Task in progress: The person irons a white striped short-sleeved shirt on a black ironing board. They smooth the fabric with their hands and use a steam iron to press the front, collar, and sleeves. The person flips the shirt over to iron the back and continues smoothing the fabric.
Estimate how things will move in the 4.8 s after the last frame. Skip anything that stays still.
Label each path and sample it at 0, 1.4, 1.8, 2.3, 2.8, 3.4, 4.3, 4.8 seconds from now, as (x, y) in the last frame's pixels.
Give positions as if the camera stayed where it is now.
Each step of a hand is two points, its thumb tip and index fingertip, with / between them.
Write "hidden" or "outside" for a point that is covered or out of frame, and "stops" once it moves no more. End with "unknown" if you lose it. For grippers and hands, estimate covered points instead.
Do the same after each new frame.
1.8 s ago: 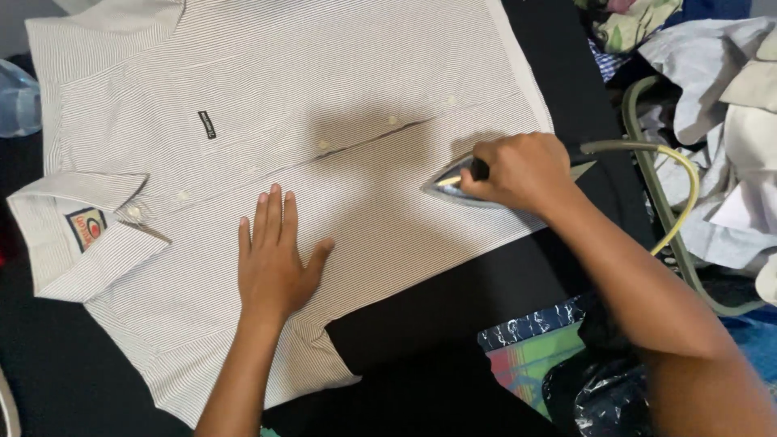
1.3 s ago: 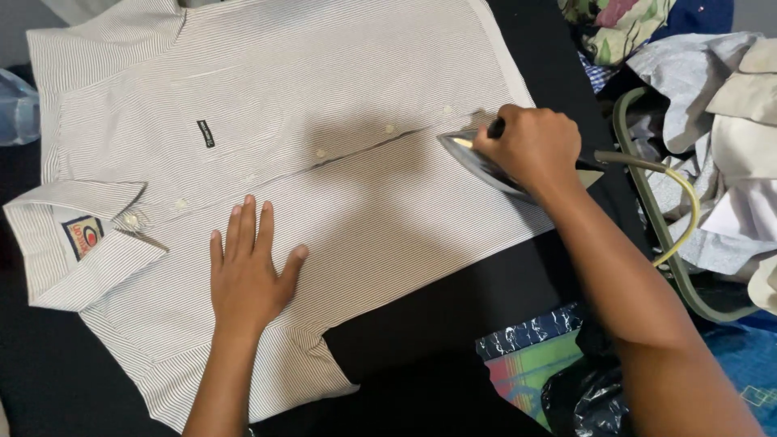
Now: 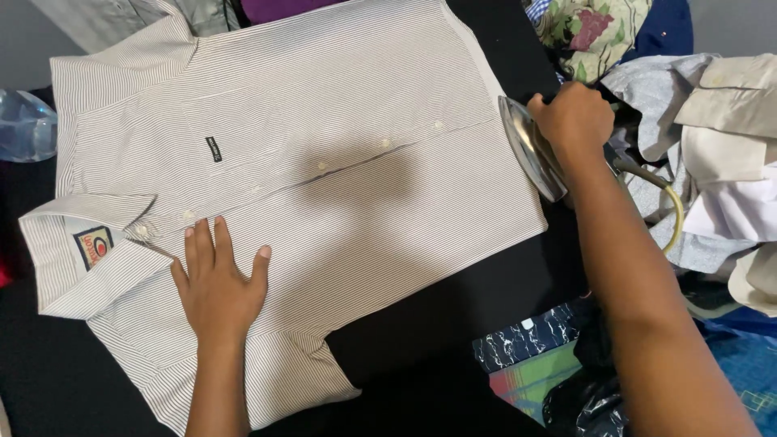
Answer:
steam iron with yellow cord: (544, 146) (481, 242) (484, 251) (497, 245) (498, 242) (455, 251) (308, 241) (219, 266)
left hand: (270, 247)/(219, 223) (259, 258)/(208, 229) (395, 301)/(349, 247) (406, 305)/(368, 251) (399, 305)/(347, 256) (355, 314)/(297, 280) (195, 352)/(134, 340) (63, 300)/(35, 284)
right hand: (536, 103)/(559, 107) (446, 268)/(471, 256) (447, 280)/(473, 272) (466, 262)/(491, 254) (464, 253)/(490, 248) (415, 260)/(434, 248) (243, 245)/(276, 229) (145, 280)/(170, 259)

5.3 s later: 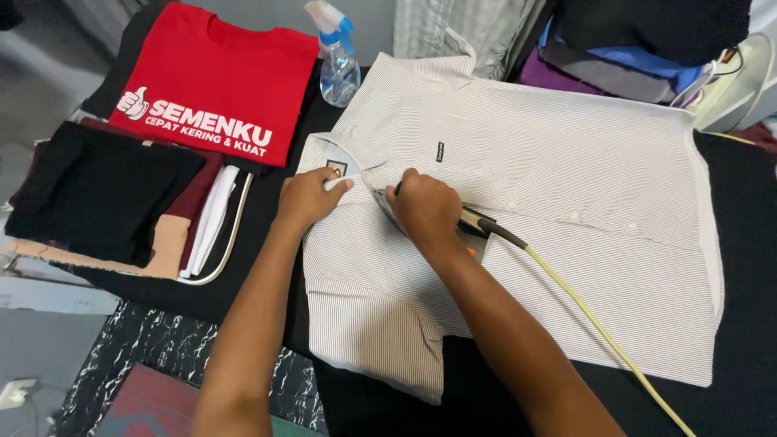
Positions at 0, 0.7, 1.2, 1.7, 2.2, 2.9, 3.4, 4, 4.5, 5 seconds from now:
steam iron with yellow cord: (432, 216) (410, 233) (388, 229) (381, 228) (375, 223) (374, 223) (373, 220) (369, 217) (368, 218) (367, 226)
left hand: (348, 180)/(338, 180) (339, 187)/(324, 191) (342, 189)/(324, 193) (299, 218)/(285, 213) (303, 229)/(298, 240) (304, 195)/(302, 191) (306, 187)/(306, 188) (308, 185)/(309, 187) (307, 184)/(308, 183) (307, 188)/(300, 180)
right hand: (391, 191)/(413, 193) (363, 233)/(384, 218) (337, 229)/(359, 216) (331, 225)/(352, 212) (324, 223)/(346, 207) (324, 217)/(343, 207) (324, 214)/(344, 203) (321, 209)/(338, 194) (319, 219)/(333, 207) (321, 224)/(332, 218)

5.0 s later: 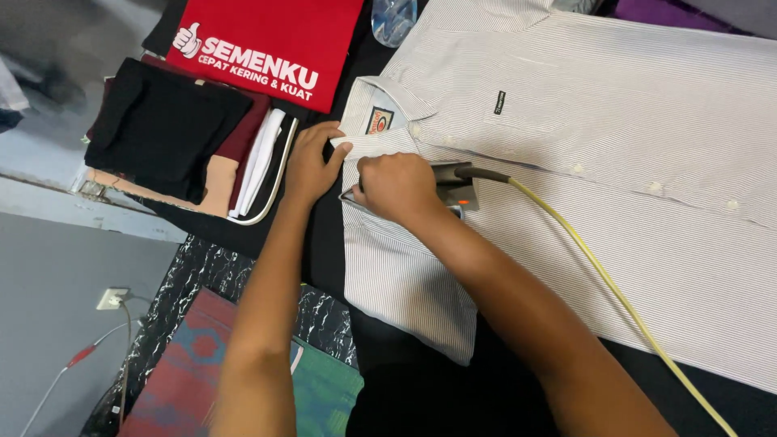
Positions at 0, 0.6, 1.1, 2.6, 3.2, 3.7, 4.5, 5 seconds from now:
steam iron with yellow cord: (410, 191) (420, 206) (445, 224) (453, 219) (562, 264) (609, 268) (743, 303) outside
left hand: (350, 145)/(343, 136) (375, 258)/(356, 264) (369, 291)/(355, 302) (342, 285)/(340, 283) (417, 244)/(401, 201) (451, 239)/(434, 193) (507, 224)/(487, 174) (512, 219)/(494, 169)
right hand: (361, 186)/(374, 179) (368, 212)/(380, 198) (394, 225)/(410, 213) (392, 208)/(418, 195) (498, 254)/(524, 243) (536, 247)/(569, 244) (678, 259)/(719, 268) outside

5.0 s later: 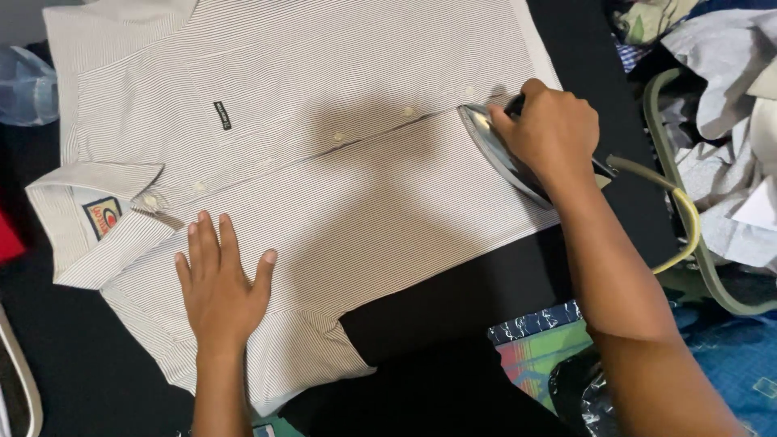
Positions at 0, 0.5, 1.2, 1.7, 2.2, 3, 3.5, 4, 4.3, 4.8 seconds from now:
steam iron with yellow cord: (532, 152) (543, 171) (514, 229) (566, 160) (570, 136) (532, 143) (537, 150) (513, 135) (508, 137) (516, 130)
left hand: (270, 252)/(221, 214) (262, 253)/(214, 222) (398, 278)/(362, 233) (409, 281)/(369, 227) (405, 279)/(359, 220) (396, 289)/(352, 242) (384, 280)/(356, 243) (404, 178)/(375, 133) (402, 178)/(373, 130) (399, 174)/(370, 127)
right hand: (491, 109)/(530, 113) (494, 151)/(531, 148) (462, 251)/(484, 248) (509, 132)/(557, 129) (521, 96)/(570, 94) (493, 118)/(531, 105) (492, 138)/(526, 119) (468, 109)/(492, 90) (465, 121)/(489, 98) (478, 97)/(507, 82)

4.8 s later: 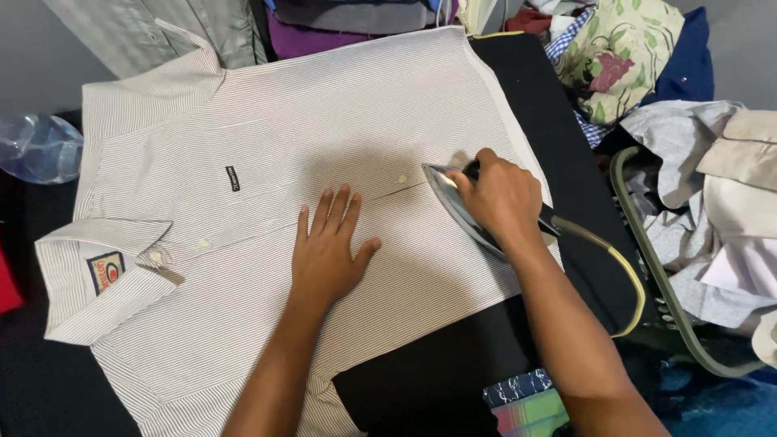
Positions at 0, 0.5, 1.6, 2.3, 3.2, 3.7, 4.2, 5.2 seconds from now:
steam iron with yellow cord: (488, 209) (492, 208) (526, 195) (532, 189) (526, 192) (483, 206) (475, 223) (413, 228)
left hand: (381, 241)/(357, 197) (382, 239)/(357, 195) (387, 239)/(363, 193) (364, 222)/(353, 190) (361, 226)/(349, 192) (358, 229)/(347, 194) (353, 238)/(339, 197) (324, 234)/(294, 197)
right hand: (454, 178)/(480, 168) (463, 173)/(488, 166) (505, 154)/(532, 149) (523, 144)/(546, 145) (513, 151)/(537, 147) (451, 169)/(473, 161) (439, 199)/(456, 187) (373, 213)/(393, 197)

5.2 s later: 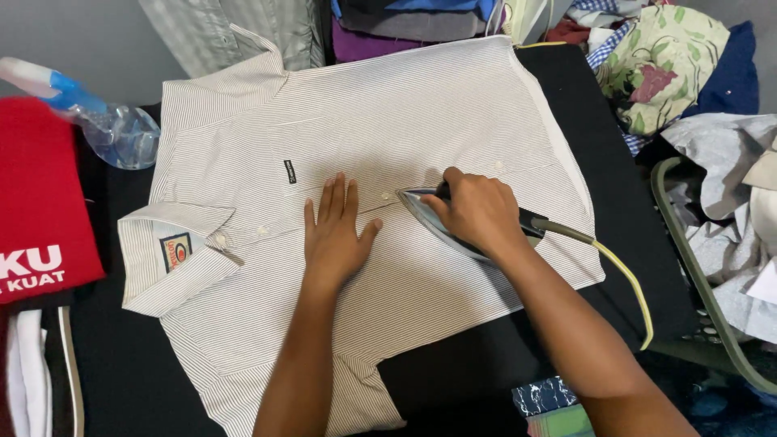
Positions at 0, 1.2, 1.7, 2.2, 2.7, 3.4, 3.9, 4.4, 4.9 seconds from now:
steam iron with yellow cord: (469, 221) (449, 232) (413, 231) (399, 230) (375, 238) (330, 238) (424, 272) (542, 264) (572, 249)
left hand: (380, 221)/(354, 184) (348, 202)/(326, 179) (282, 192)/(262, 180) (282, 197)/(251, 181) (251, 191)/(246, 183) (205, 185)/(237, 176) (294, 198)/(253, 174) (307, 199)/(268, 176) (445, 194)/(424, 155)
right hand: (430, 203)/(450, 190) (404, 222)/(423, 207) (363, 218)/(388, 210) (352, 212)/(376, 202) (326, 227)/(350, 213) (277, 238)/(297, 220) (380, 288)/(392, 268) (493, 258)/(512, 249) (529, 225)/(547, 218)

